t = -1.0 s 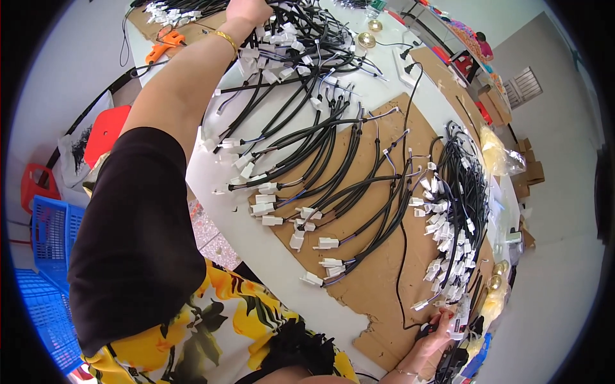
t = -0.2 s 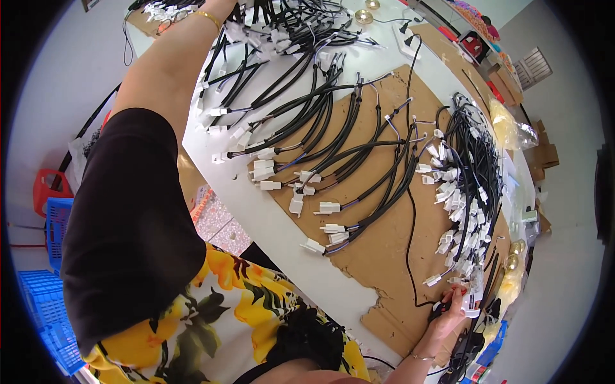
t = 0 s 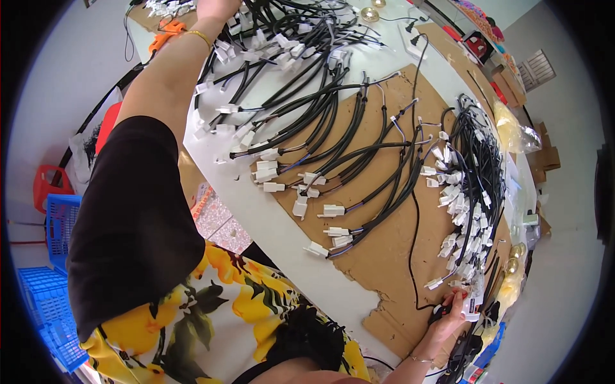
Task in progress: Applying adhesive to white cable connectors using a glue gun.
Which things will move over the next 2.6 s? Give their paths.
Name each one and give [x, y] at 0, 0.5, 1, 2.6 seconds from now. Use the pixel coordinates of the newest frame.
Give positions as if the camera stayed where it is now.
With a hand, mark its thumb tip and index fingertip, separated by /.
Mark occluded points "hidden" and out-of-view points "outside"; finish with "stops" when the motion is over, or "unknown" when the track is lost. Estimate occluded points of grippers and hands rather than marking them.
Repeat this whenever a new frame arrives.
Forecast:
white glue gun with black handle: [472, 303] [477, 309] [474, 305] [486, 320]
bunch of black cables with white connectors: [252, 25] [247, 12] [232, 27] hidden
right hand: [461, 290]/[456, 289] [466, 295]/[461, 294] [461, 293]/[457, 292] [477, 314]/[472, 314]

